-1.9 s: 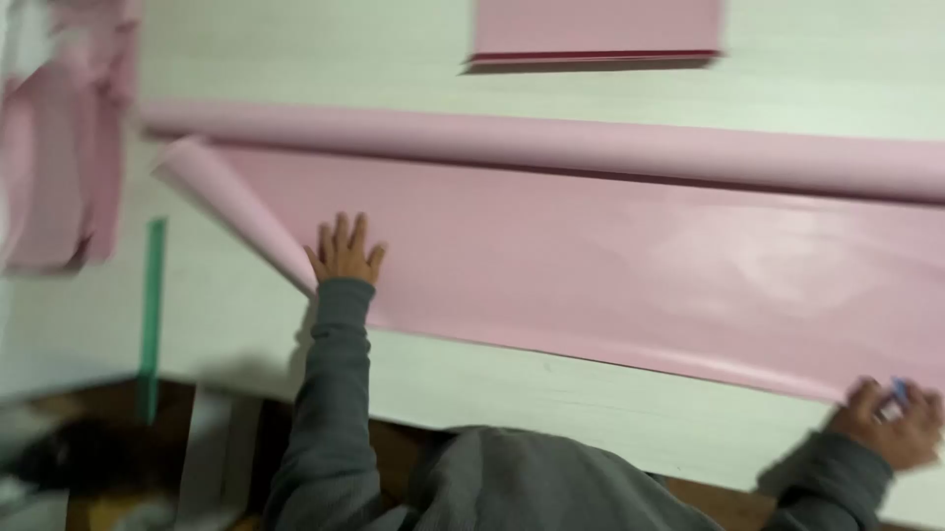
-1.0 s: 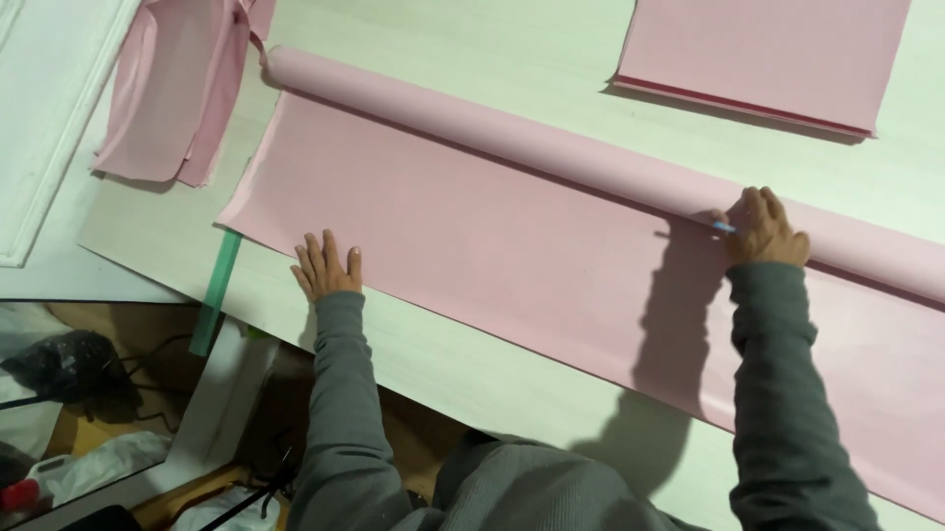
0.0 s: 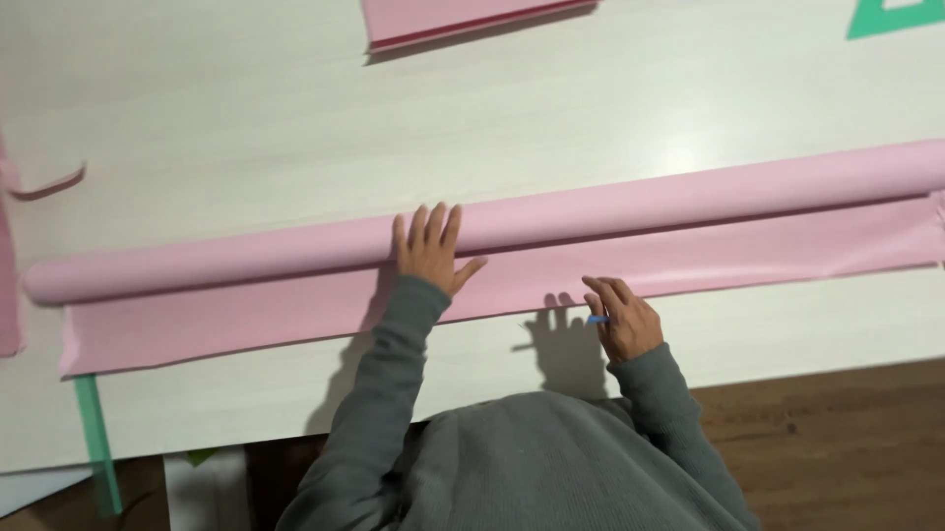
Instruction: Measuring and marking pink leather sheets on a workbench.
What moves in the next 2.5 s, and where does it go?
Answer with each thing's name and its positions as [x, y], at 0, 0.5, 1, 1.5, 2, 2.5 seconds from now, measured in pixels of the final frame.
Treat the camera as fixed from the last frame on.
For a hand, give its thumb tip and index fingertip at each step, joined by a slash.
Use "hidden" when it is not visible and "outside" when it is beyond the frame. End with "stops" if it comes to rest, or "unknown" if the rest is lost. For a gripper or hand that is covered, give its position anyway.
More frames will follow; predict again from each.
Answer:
long pink leather roll: [495, 224] [514, 270] [527, 299] [531, 303] [532, 288] [592, 300]
blue pen: [598, 320] [613, 316] [699, 332] [657, 351] [637, 295] [613, 228]
left hand: [486, 260]/[456, 209] [485, 302]/[480, 248] [492, 324]/[491, 279] [491, 328]/[490, 288] [496, 317]/[493, 275] [572, 289]/[576, 268]
right hand: [589, 295]/[589, 279] [601, 314]/[619, 282] [679, 343]/[698, 324] [668, 355]/[664, 338] [650, 300]/[650, 287] [596, 261]/[600, 224]

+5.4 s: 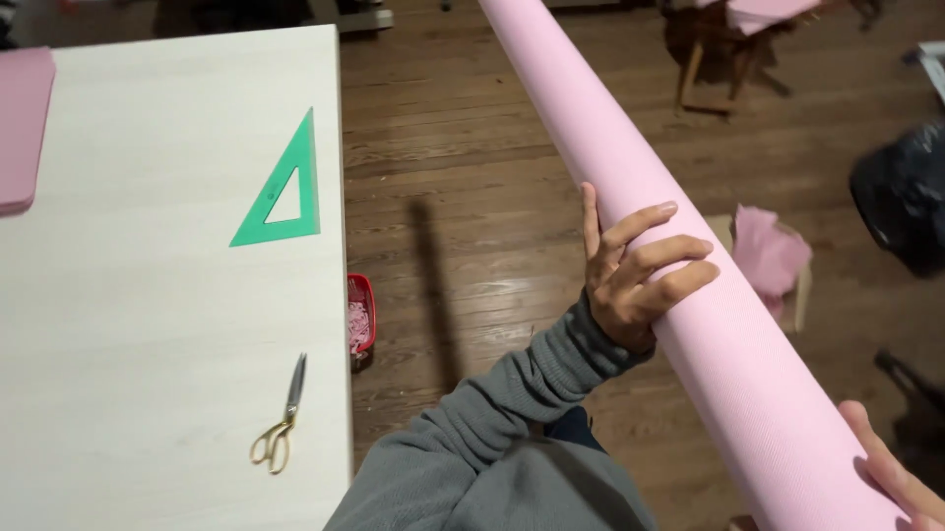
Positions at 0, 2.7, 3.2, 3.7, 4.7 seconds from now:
long pink leather roll: [679, 280] hidden outside outside outside
left hand: [714, 273]/[709, 262] outside outside outside outside

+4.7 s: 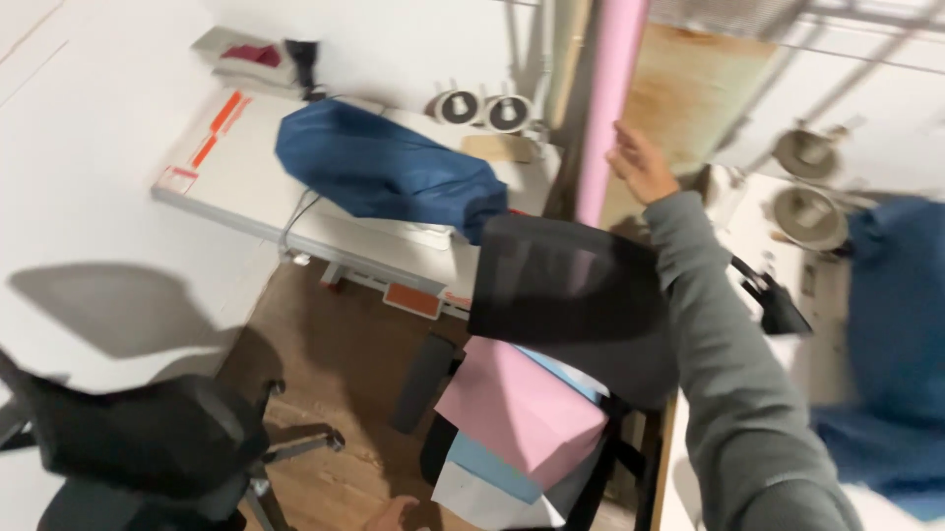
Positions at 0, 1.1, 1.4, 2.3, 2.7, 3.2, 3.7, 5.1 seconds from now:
long pink leather roll: [610, 103] outside hidden hidden hidden hidden hidden hidden
left hand: [423, 514]/[417, 498] outside outside outside outside unknown
right hand: [609, 155]/[616, 124] outside unknown

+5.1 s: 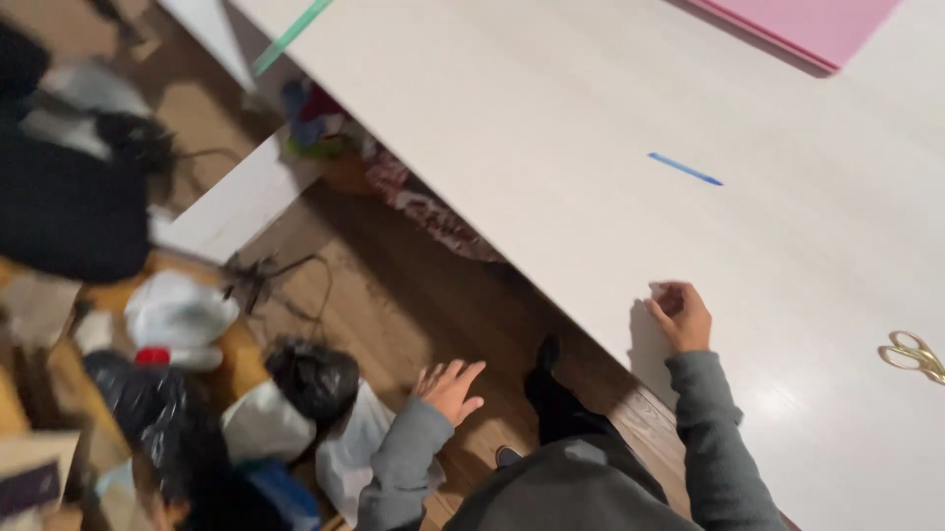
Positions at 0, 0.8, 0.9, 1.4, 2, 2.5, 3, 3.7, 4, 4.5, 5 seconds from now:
blue pen: [685, 168] [719, 207] [739, 234] [769, 255] [788, 250] stops
stack of pink leather sheets: [805, 24] [805, 24] [805, 24] outside [631, 154] [589, 181] [581, 167] [577, 169] [580, 170] [586, 175] [595, 188]
left hand: [480, 399]/[480, 361] [682, 102]/[709, 76] [697, 73]/[736, 34] [713, 38]/[720, 39] [666, 213]/[660, 211] [640, 229]/[623, 229] [640, 222]/[633, 206] [643, 223]/[632, 201] [635, 215]/[634, 213] [612, 197]/[620, 193] [488, 149]/[500, 124]
right hand: [647, 298]/[663, 284] [723, 212]/[726, 200] [739, 242]/[743, 229] [766, 262]/[776, 253] [650, 198]/[698, 200] [633, 244]/[640, 244] [627, 243]/[640, 239] [635, 250]/[636, 244] [648, 257]/[636, 250] [656, 267]/[678, 264] [632, 275]/[671, 259]

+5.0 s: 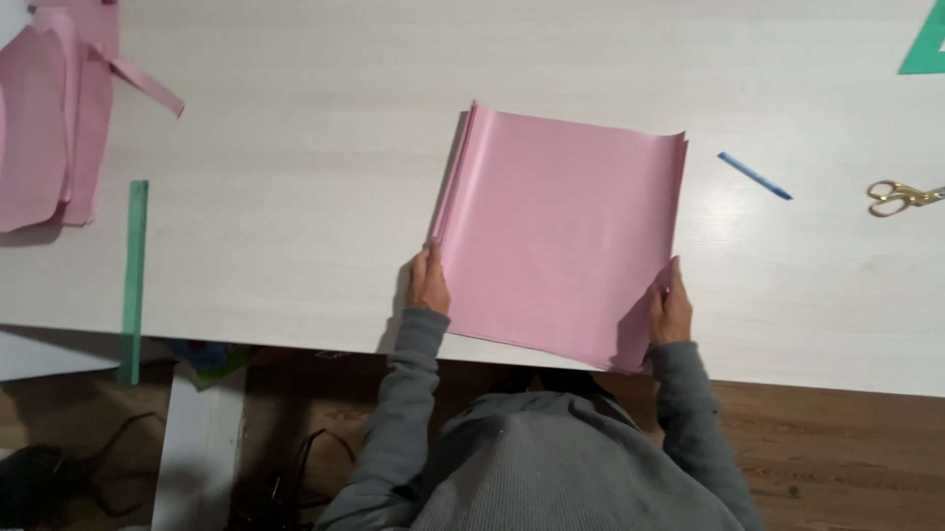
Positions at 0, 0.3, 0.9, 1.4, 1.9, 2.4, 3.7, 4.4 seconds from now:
stack of pink leather sheets: [561, 236] [549, 251] [551, 256] [553, 233] [602, 144] [601, 119] [546, 179] [560, 189]
left hand: [438, 271]/[432, 241] [442, 285]/[426, 263] [443, 254]/[434, 233] [463, 210]/[454, 211] [436, 175]/[435, 169] [479, 181]/[476, 183] [460, 235]/[441, 231] [450, 242]/[442, 250]
right hand: [653, 287]/[677, 254] [655, 279]/[679, 243] [664, 264]/[682, 234] [642, 204]/[637, 195] [739, 156]/[730, 150] [688, 176]/[682, 169] [650, 214]/[641, 207] [652, 247]/[644, 238]

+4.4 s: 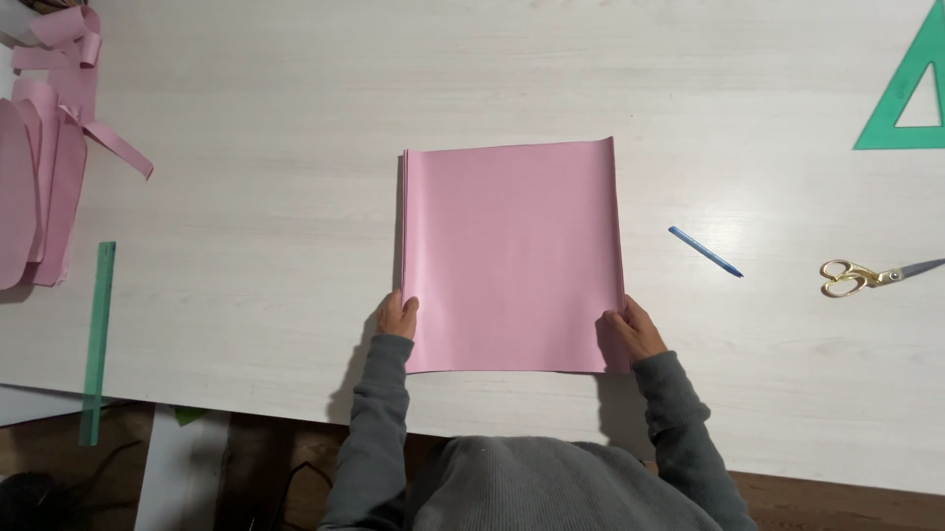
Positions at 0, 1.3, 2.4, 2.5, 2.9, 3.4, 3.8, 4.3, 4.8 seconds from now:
stack of pink leather sheets: [512, 258] [555, 276] hidden hidden hidden hidden hidden hidden hidden
left hand: [413, 299]/[407, 306] [645, 315]/[642, 276] outside outside outside outside outside outside outside
right hand: [610, 311]/[606, 300] outside/[754, 518] outside outside outside outside outside outside outside

